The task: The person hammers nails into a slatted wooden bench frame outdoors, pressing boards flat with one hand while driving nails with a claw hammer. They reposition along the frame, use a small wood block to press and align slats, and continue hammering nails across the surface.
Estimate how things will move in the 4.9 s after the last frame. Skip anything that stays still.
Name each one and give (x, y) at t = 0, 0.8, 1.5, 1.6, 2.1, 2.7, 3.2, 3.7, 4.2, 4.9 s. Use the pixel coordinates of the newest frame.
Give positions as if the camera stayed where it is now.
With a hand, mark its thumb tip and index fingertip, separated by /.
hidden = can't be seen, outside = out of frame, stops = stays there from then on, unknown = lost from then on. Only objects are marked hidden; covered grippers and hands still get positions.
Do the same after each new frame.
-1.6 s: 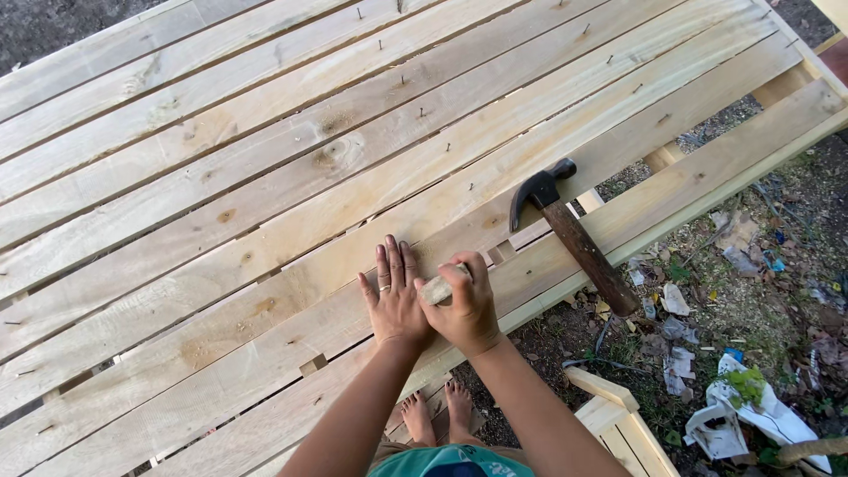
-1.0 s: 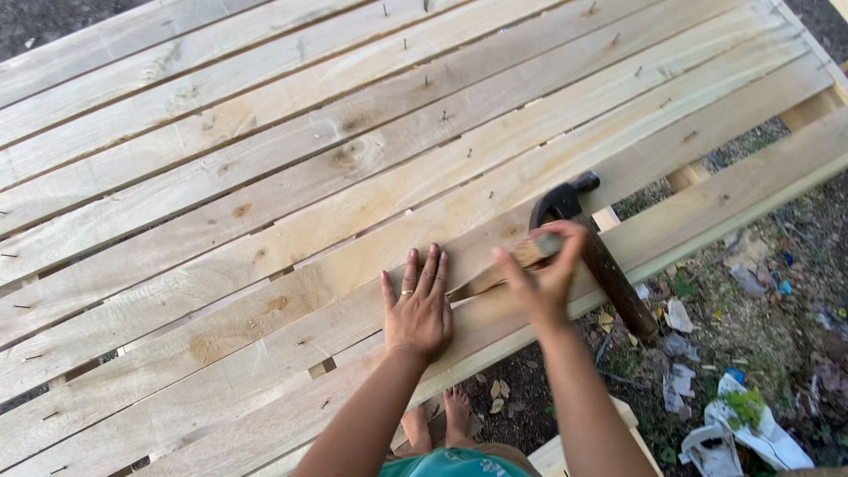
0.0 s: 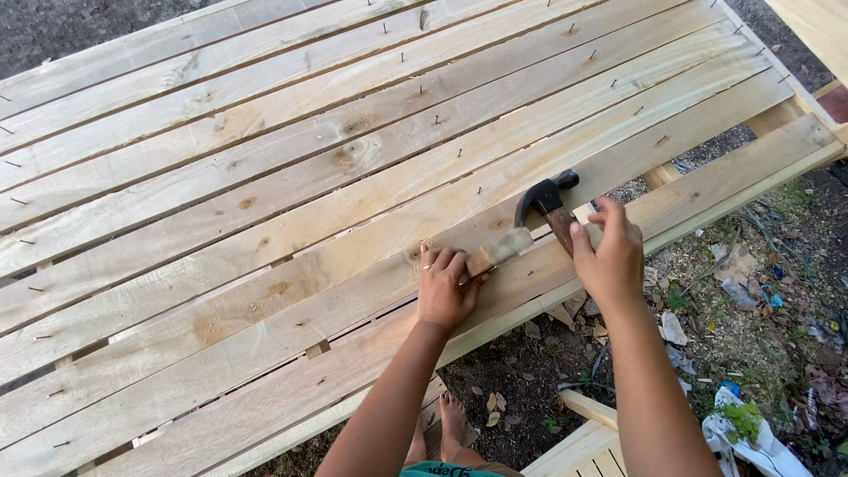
claw hammer with wooden handle: (562, 223) (661, 247) (583, 261) (570, 251) (376, 172) stops
tapered wooden wedge block: (490, 254) (490, 259) (420, 266) (419, 269) (274, 239) (187, 284) stops
long pale wooden slat: (470, 238) (470, 238) (470, 238) (470, 238) (470, 238) (331, 276) (316, 281) (293, 291) (216, 319) (215, 323)
long pale wooden slat: (504, 289) (504, 289) (504, 289) (504, 289) (504, 289) (504, 289) (504, 289) (268, 363) (390, 314) (390, 314)
left hand: (482, 276)/(469, 263) (479, 281)/(465, 267) (427, 281)/(411, 262) (426, 284)/(412, 266) (254, 219)/(221, 198) (212, 333)/(150, 331) (209, 328)/(150, 324) (44, 458)/outside outside outside
right hand: (567, 222)/(592, 202) (641, 263)/(629, 266) (569, 286)/(566, 287) (551, 272)/(558, 266) (389, 195)/(391, 163) (369, 293)/(369, 236) (362, 281)/(356, 235) (263, 281)/(256, 255) (15, 452)/outside (13, 439)/outside

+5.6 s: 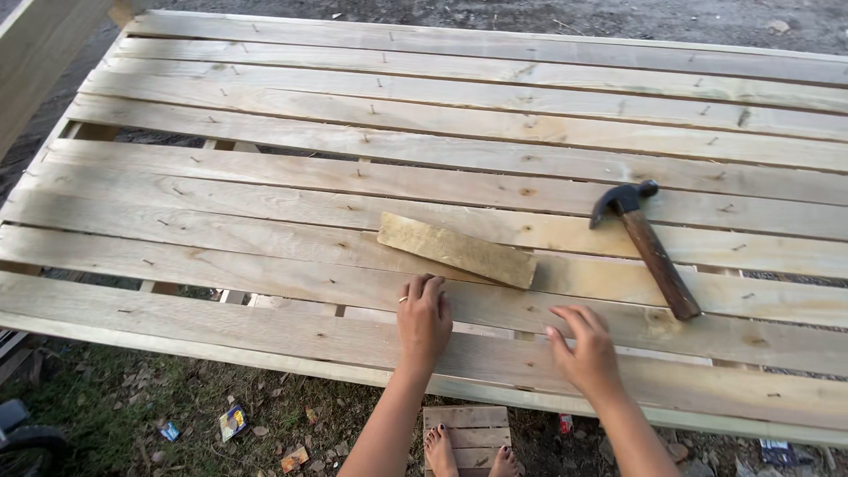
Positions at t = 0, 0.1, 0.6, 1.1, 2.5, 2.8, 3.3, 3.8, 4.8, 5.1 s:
claw hammer with wooden handle: (647, 244) (647, 244) (647, 244) (647, 244) outside outside outside outside outside outside
tapered wooden wedge block: (457, 250) (457, 250) (457, 250) (481, 271) (836, 352) (759, 370) (755, 360) (748, 371) (740, 367) (734, 371)
long pale wooden slat: (517, 309) (526, 313) (524, 320) (569, 330) (609, 339) stops
left hand: (448, 298)/(449, 279) (477, 308)/(481, 287) (499, 332)/(500, 300) (487, 294)/(496, 249) (807, 375)/(789, 351) (731, 383)/(716, 352) (717, 377)/(705, 349) (711, 383)/(706, 355) (698, 383)/(695, 356) (691, 387)/(696, 358)
right hand: (551, 328)/(553, 308) (536, 324)/(535, 304) (536, 337)/(528, 318) (630, 335)/(643, 308) outside outside outside outside outside outside

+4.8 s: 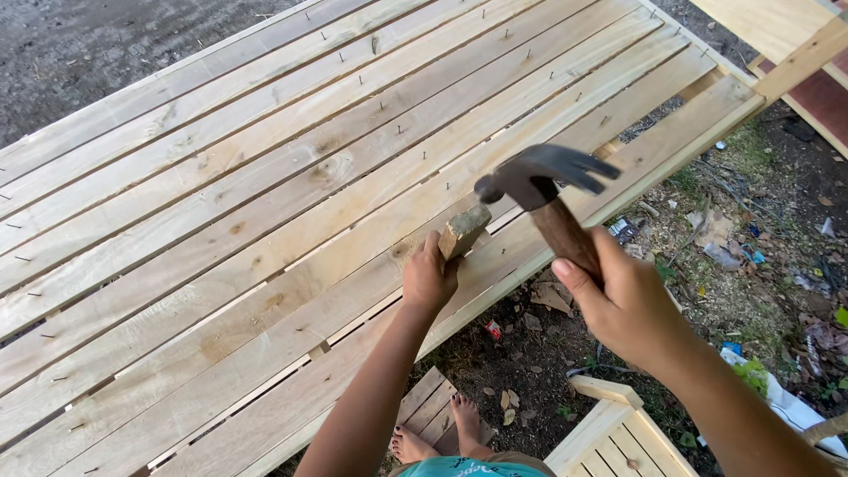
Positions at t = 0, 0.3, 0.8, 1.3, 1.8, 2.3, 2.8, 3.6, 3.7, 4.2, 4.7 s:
claw hammer with wooden handle: (559, 228) (540, 241) (584, 214) (596, 227) (572, 266) (543, 265) (556, 276) (496, 188) (489, 175) (478, 184) (478, 184)
tapered wooden wedge block: (461, 231) (460, 236) (464, 237) (465, 237) (466, 239) (468, 234) (474, 228) (430, 261) (429, 259) (415, 256) (299, 222)
left hand: (458, 259)/(440, 242) (456, 265)/(442, 243) (454, 266)/(441, 243) (451, 267)/(440, 249) (453, 266)/(441, 249) (455, 262)/(442, 244) (469, 248)/(455, 236) (442, 271)/(422, 258) (436, 274)/(417, 257) (313, 270)/(323, 243) (346, 275)/(328, 257)
right hand: (556, 273)/(568, 268) (542, 275)/(555, 269) (568, 256)/(577, 256) (581, 265)/(594, 263) (556, 282)/(571, 279) (540, 296)/(555, 295) (544, 276)/(545, 289) (492, 209)/(508, 193) (486, 194)/(499, 173) (411, 260)/(425, 249) (268, 248)/(308, 213)

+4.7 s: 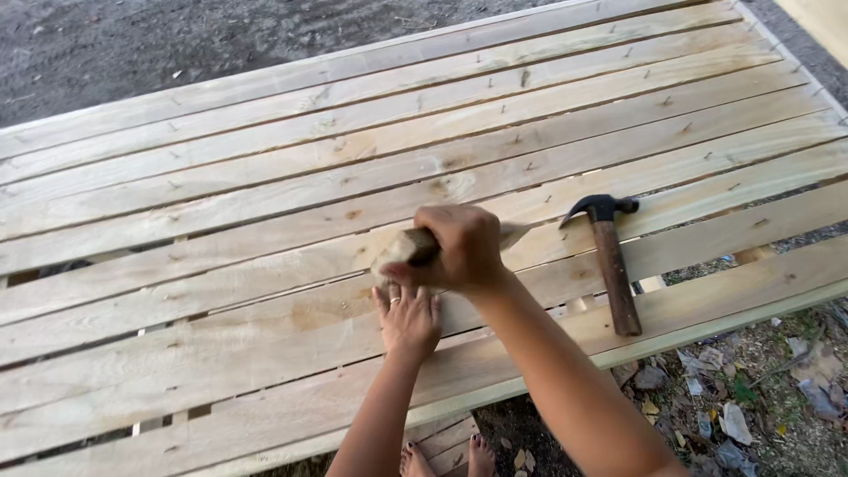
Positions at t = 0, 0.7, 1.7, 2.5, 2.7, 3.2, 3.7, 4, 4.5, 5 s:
claw hammer with wooden handle: (611, 262) (611, 262) (611, 262) (592, 227) (552, 228) (227, 344) (162, 403) (182, 400) (191, 392) (177, 390)
tapered wooden wedge block: (431, 248) (465, 258) (465, 258) (456, 249) (385, 279) (110, 398) outside outside outside outside
long pale wooden slat: (457, 314) (306, 299) stops
long pale wooden slat: (470, 364) (408, 365) (414, 357) (309, 345) stops
left hand: (436, 299)/(422, 274) (404, 426)/(363, 349) (396, 411)/(368, 349) (438, 282)/(406, 240) (390, 306)/(351, 269) (113, 383)/(69, 398) outside outside (43, 364)/outside (59, 391)/outside
right hand: (404, 269)/(443, 242) (404, 418)/(402, 338) (410, 408)/(403, 338) (583, 241)/(617, 244) (551, 244)/(557, 251) (267, 354)/(270, 341) (200, 404)/(210, 393) (218, 403)/(228, 391) (225, 393)/(237, 386) (213, 382)/(232, 384)

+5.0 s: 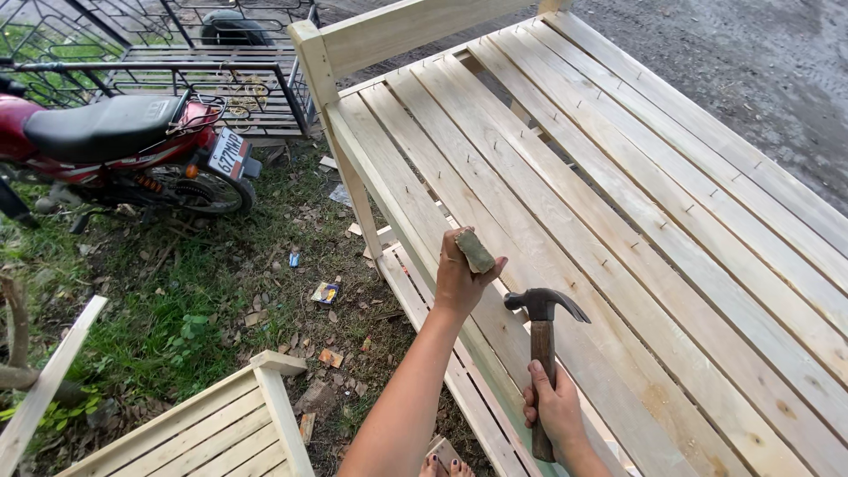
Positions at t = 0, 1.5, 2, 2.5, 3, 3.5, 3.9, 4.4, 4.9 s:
claw hammer with wooden handle: (542, 358) (439, 149) (434, 171) (425, 178) (481, 246) (607, 352) (641, 359) (691, 340) (652, 342)
tapered wooden wedge block: (473, 253) (344, 239) (345, 246) (344, 248) (359, 270) (475, 254) (505, 258) (524, 288) (536, 288)
left hand: (506, 263)/(467, 235) (378, 244)/(343, 243) (381, 248)/(346, 248) (382, 249)/(347, 248) (386, 276)/(361, 255) (508, 260)/(469, 222) (534, 276)/(499, 243) (544, 310)/(520, 265) (545, 317)/(524, 273)
right hand: (532, 362)/(530, 375) (441, 169)/(453, 180) (436, 188)/(450, 195) (426, 199)/(442, 206) (482, 257)/(492, 270) (599, 360)/(591, 370) (628, 373)/(614, 377) (668, 368)/(660, 372) (620, 375)/(629, 377)

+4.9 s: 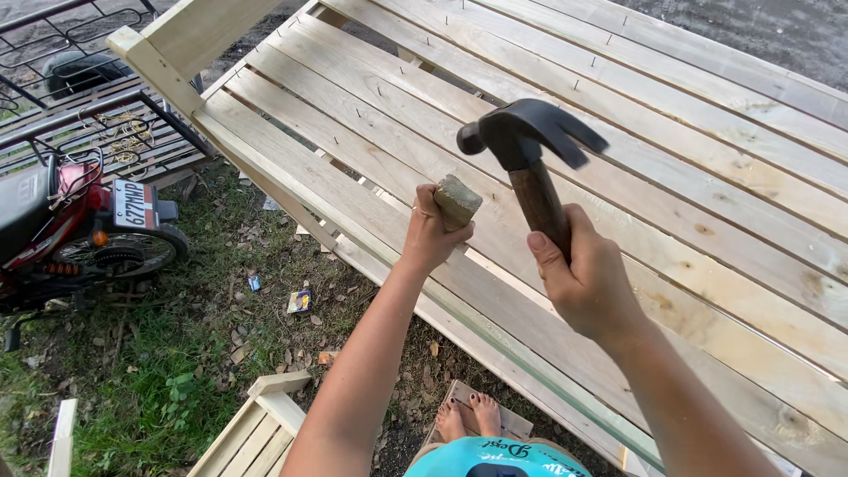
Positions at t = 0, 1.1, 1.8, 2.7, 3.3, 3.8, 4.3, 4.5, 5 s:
claw hammer with wooden handle: (538, 199) (730, 321) (804, 377) (804, 377) (804, 377) (804, 377) (804, 377) (779, 350) outside
tapered wooden wedge block: (456, 203) (523, 244) (568, 274) stops
long pale wooden slat: (530, 331) (530, 331) (602, 414) (604, 421) (605, 419) (610, 417) (621, 416) stops
left hand: (472, 225)/(438, 193) (530, 262)/(535, 225) (575, 454)/(607, 375) (573, 433)/(610, 385) (571, 433)/(608, 384) (571, 426)/(611, 381) (591, 448)/(612, 377) (578, 390)/(584, 352) (566, 359)/(570, 329)
right hand: (529, 242)/(541, 241) (705, 345)/(739, 339) (590, 459)/(647, 402) (591, 456)/(642, 406) (593, 453)/(641, 408) (592, 453)/(642, 403) (707, 377)/(756, 366) (726, 333)/(775, 335) outside

